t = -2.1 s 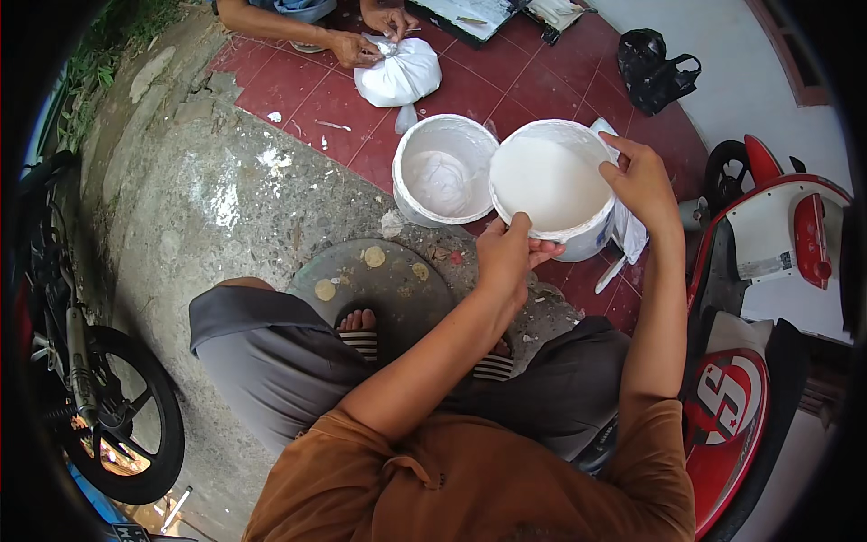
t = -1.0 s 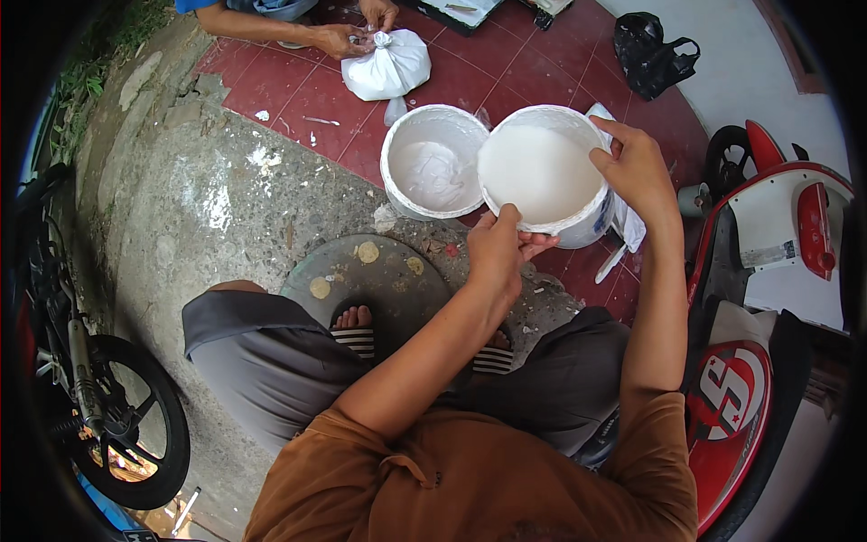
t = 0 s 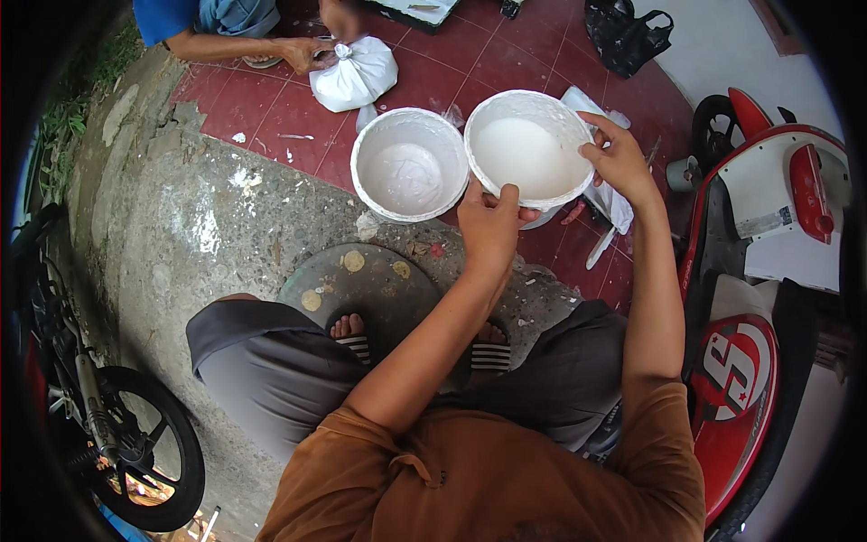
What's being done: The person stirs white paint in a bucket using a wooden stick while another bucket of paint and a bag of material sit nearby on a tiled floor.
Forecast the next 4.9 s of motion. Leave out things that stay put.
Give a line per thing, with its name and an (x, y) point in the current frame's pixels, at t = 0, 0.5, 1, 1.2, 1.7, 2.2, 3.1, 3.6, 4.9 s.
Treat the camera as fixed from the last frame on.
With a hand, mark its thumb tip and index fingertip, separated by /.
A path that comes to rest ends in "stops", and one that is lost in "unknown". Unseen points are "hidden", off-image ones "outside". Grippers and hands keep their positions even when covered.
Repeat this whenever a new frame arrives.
white bucket of thin milky liquid: (530, 150) (521, 150) (510, 151) (514, 151) (524, 149) stops
white bucket of thick paint: (410, 165) (410, 165) (410, 165) (410, 165) (410, 165) (406, 167) (430, 183) (440, 188) (444, 198)
long flat wooden stick: (631, 201) (631, 201) (631, 201) (625, 201) (614, 204) (660, 197) (614, 185) (594, 197) (588, 246)
left hand: (515, 186)/(510, 175) (512, 181)/(493, 159) (495, 180)/(483, 165) (490, 185)/(472, 177) (361, 97)/(352, 107) (359, 141)/(351, 142) (392, 159)/(391, 146) (402, 165)/(396, 154) (406, 173)/(395, 163)
right hand: (585, 149)/(579, 118) (562, 155)/(560, 125) (554, 149)/(551, 139) (632, 154)/(633, 160) (612, 182)/(618, 188) (658, 182)/(662, 194) (580, 167)/(575, 159) (530, 190)/(528, 162) (508, 218)/(499, 188)

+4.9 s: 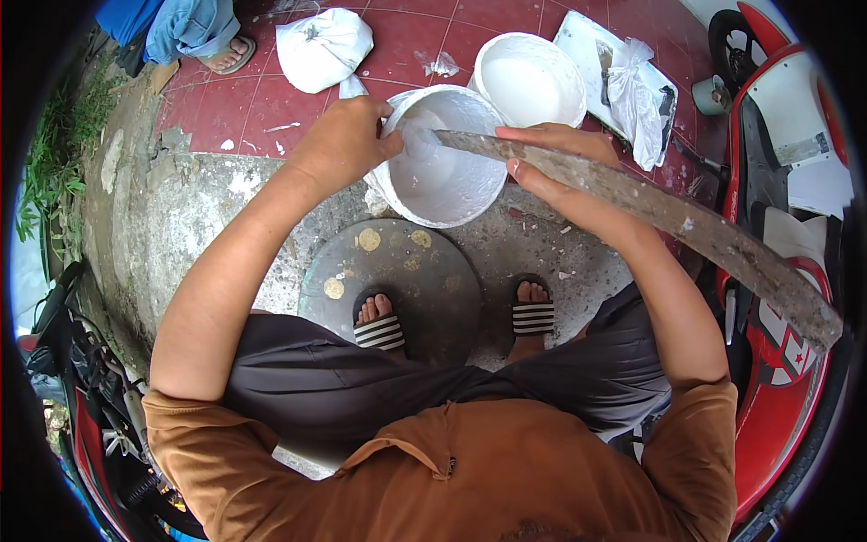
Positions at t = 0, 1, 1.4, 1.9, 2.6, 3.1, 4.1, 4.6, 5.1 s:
long flat wooden stick: (623, 190) (631, 184) (631, 185) (633, 185) (617, 207) (629, 194) (632, 191) (615, 195) (619, 205)
right hand: (520, 167)/(504, 132) (523, 174)/(511, 146) (511, 180)/(495, 147) (514, 171)/(498, 138) (500, 188)/(480, 156) (513, 181)/(494, 154) (510, 168)/(497, 132) (497, 171)/(475, 135) (500, 175)/(481, 139)

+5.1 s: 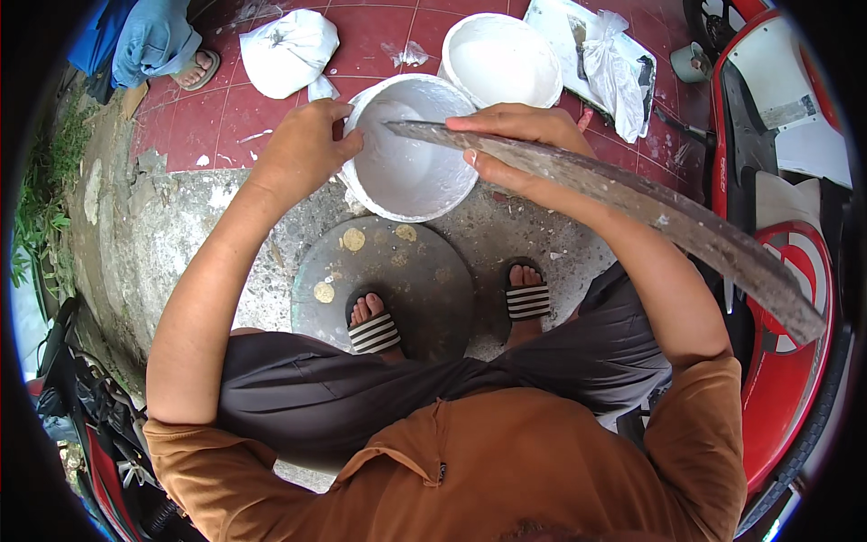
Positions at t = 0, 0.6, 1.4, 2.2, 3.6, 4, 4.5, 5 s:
white bucket of thick paint: (410, 148) (412, 148) (413, 148) (395, 141) (387, 132) stops
long flat wooden stick: (604, 182) (612, 187) (619, 159) (630, 169) (606, 137) (603, 147) (591, 160) (594, 155)
left hand: (361, 136)/(350, 117) (362, 137)/(350, 118) (362, 136)/(350, 120) (350, 122)/(346, 101) (341, 112)/(333, 90) (335, 112)/(326, 94) stops
right hand: (476, 162)/(452, 126) (481, 181)/(459, 147) (497, 156)/(481, 127) (491, 166)/(475, 135) (469, 151)/(452, 126) (470, 157)/(451, 131) (458, 167)/(436, 138) (466, 153)/(447, 122)

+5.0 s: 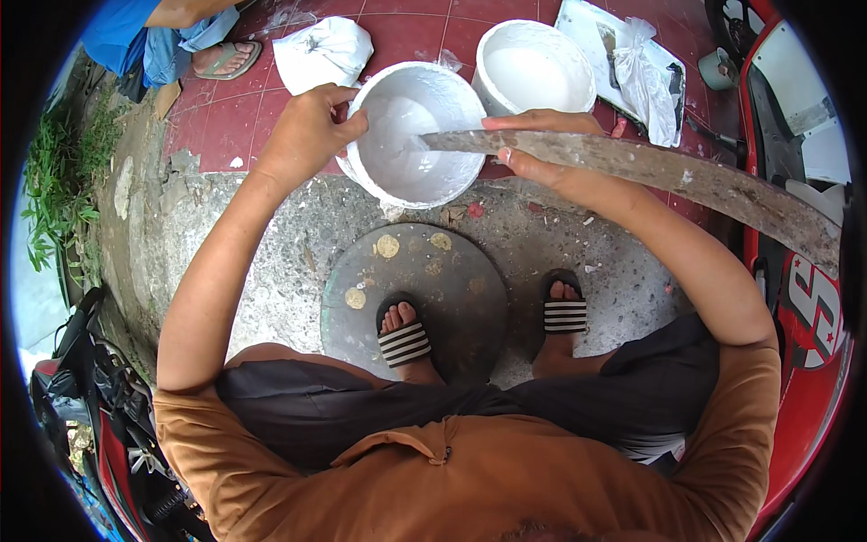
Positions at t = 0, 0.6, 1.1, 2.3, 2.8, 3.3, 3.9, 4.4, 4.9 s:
long flat wooden stick: (629, 160) (609, 164) (618, 162) (634, 159) (639, 134) (627, 148) (635, 154) (626, 163) (595, 192)
right hand: (500, 158)/(481, 127) (487, 149)/(467, 120) (491, 151)/(471, 122) (503, 151)/(481, 122) (499, 161)/(482, 136) (493, 167)/(473, 140) (506, 149)/(488, 121) (499, 139)/(480, 111) (488, 174)/(463, 140)

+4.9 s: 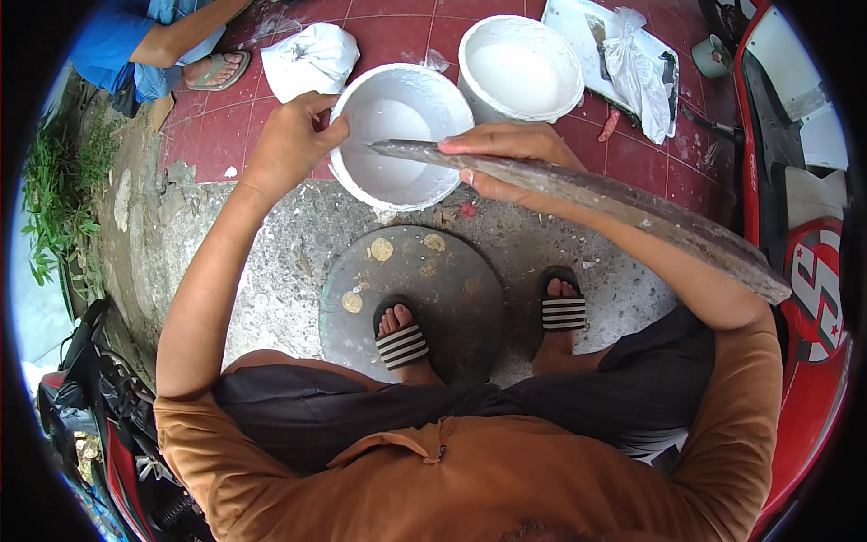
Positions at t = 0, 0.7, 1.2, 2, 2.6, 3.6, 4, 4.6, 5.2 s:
white bucket of thick paint: (401, 137) (399, 135) (401, 136) (403, 140) (408, 140) (409, 147) (415, 147) stops
long flat wooden stick: (585, 188) (583, 189) (592, 193) (590, 179) (614, 188) (624, 131) (633, 123) (635, 122) (631, 144)
left hand: (346, 122)/(340, 103) (340, 116)/(338, 101) (343, 118)/(339, 102) (347, 118)/(345, 98) (354, 121)/(347, 102) (359, 126)/(354, 104) (364, 128)/(361, 104) (368, 127)/(362, 106) (371, 129)/(366, 107)
right hand: (475, 174)/(449, 140) (478, 170)/(453, 137) (486, 173)/(461, 138) (479, 155)/(452, 121) (500, 161)/(468, 125) (484, 162)/(469, 140) (484, 162)/(474, 138) (499, 140)/(486, 116) (503, 138)/(485, 110)

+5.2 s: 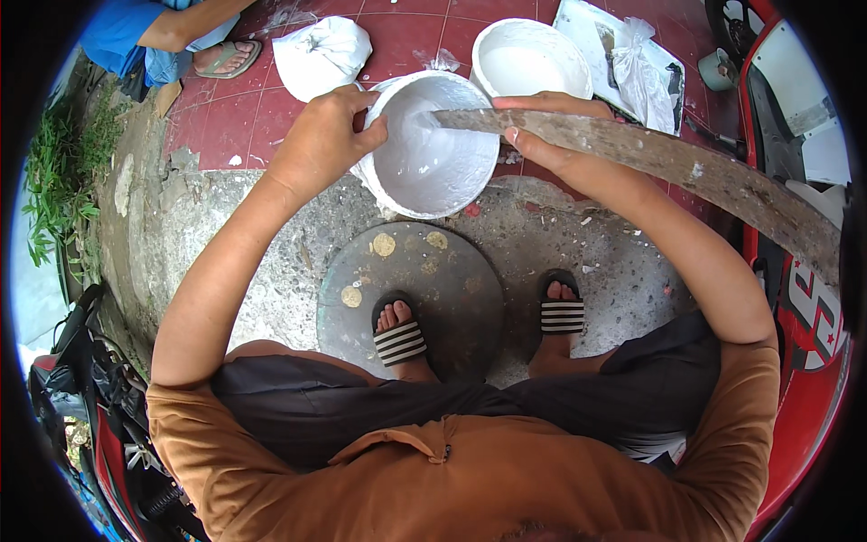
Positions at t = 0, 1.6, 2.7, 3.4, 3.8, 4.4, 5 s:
long flat wooden stick: (637, 148) (638, 132) (643, 121) (639, 142) (643, 130) (619, 154) (628, 130)
right hand: (513, 137)/(496, 109) (498, 162)/(481, 137) (502, 138)/(489, 112) (495, 161)/(480, 137) (501, 122)/(486, 98) (471, 159)/(463, 138) (502, 106)/(498, 85)

